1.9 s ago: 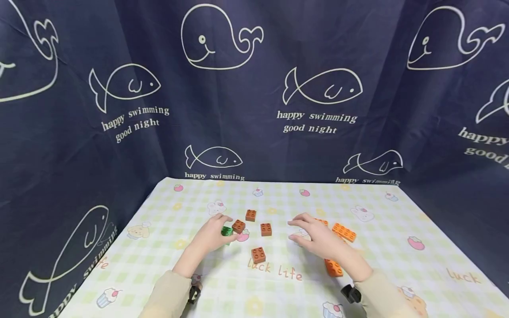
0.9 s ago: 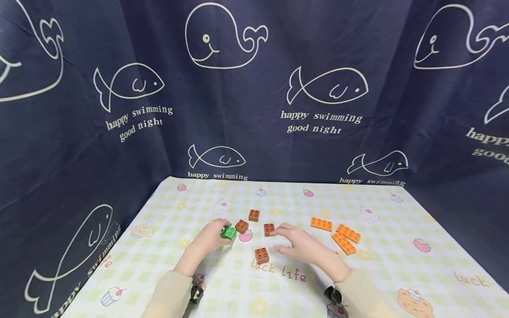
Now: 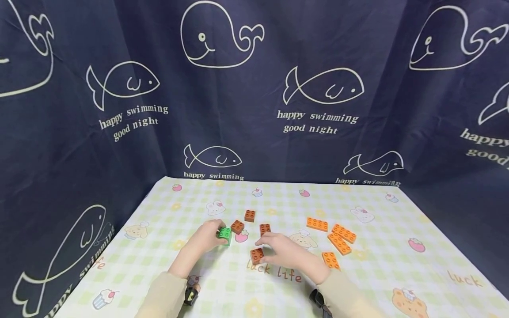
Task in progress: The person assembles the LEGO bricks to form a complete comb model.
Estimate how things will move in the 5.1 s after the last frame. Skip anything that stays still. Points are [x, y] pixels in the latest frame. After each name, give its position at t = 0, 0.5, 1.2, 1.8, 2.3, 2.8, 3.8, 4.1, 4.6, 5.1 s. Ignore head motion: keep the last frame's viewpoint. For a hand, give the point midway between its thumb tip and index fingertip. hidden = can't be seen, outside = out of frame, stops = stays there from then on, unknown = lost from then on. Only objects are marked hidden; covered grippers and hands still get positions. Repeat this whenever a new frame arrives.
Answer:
green square brick: [224, 234] [225, 235] [226, 235] [230, 234] [237, 233] [243, 235] [260, 242] [265, 244] [273, 250] [275, 254]
brown square brick: [257, 255] [257, 256] [260, 256] [268, 251] [277, 247] [285, 246] [299, 247] [301, 246] [304, 245] [299, 244]
left hand: [231, 238] [230, 239] [232, 239] [236, 238] [242, 237] [249, 239] [266, 247] [271, 249] [279, 255] [280, 260]
right hand: [262, 254] [261, 259] [264, 260] [272, 252] [281, 247] [289, 248] [303, 250] [305, 248] [308, 247] [304, 247]

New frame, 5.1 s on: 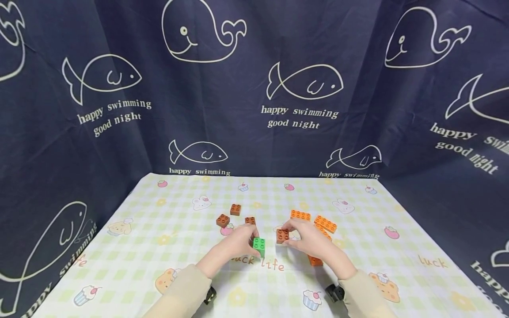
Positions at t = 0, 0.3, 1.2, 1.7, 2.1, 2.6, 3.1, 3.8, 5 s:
brown square brick: [282, 235] [279, 236] [268, 236] [266, 237] stops
right hand: [287, 238] [284, 238] [272, 238] [270, 241] [269, 241] stops

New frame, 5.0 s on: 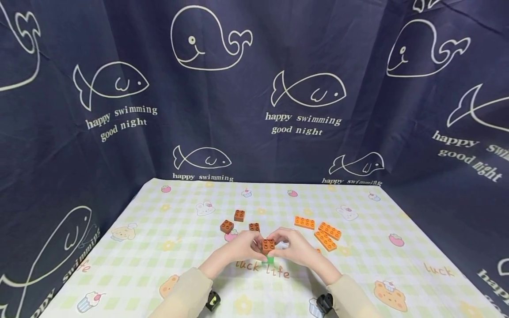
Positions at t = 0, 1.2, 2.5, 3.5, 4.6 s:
right hand: [272, 249] [276, 246] [309, 243] [321, 252] [320, 254]

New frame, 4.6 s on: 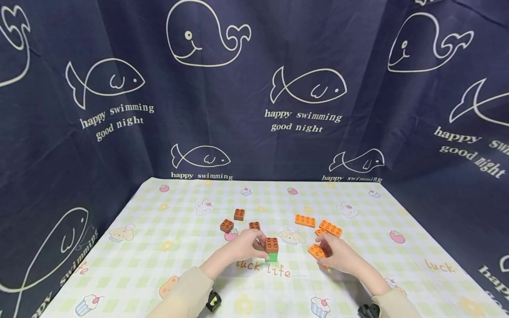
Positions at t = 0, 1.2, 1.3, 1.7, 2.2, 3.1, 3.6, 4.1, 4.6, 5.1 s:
long flat orange brick: [319, 254] [320, 249] [321, 247] [321, 243] [319, 238] [314, 232] [310, 229] [301, 228] [293, 229] [287, 230]
right hand: [321, 253] [323, 252] [323, 251] [323, 244] [322, 240] [316, 233] [312, 229] [305, 229] [296, 229] [289, 232]

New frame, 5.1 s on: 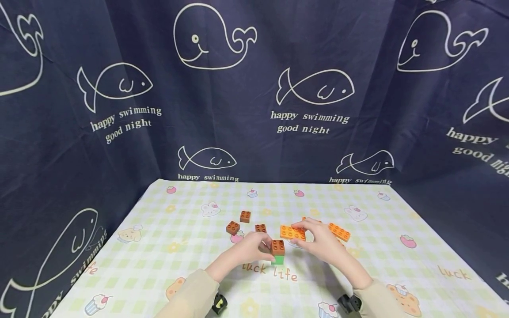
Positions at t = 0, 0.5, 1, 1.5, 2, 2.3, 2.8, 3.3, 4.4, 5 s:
long flat orange brick: [293, 233] [288, 236] [286, 240] [284, 242] stops
right hand: [296, 234] [291, 237] [288, 241] [287, 244] [287, 244] [287, 245] [287, 245] [287, 247] [287, 247] [285, 251]

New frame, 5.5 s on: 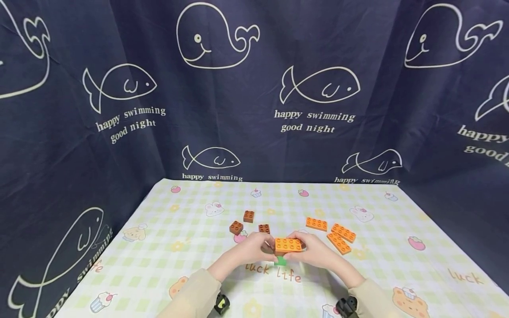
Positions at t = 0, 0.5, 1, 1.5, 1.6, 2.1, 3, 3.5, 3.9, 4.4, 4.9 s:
left hand: [282, 257] [282, 257] [283, 257] [283, 255] [281, 252] [271, 234] [249, 217] [247, 219] [246, 220] [246, 223] [244, 225]

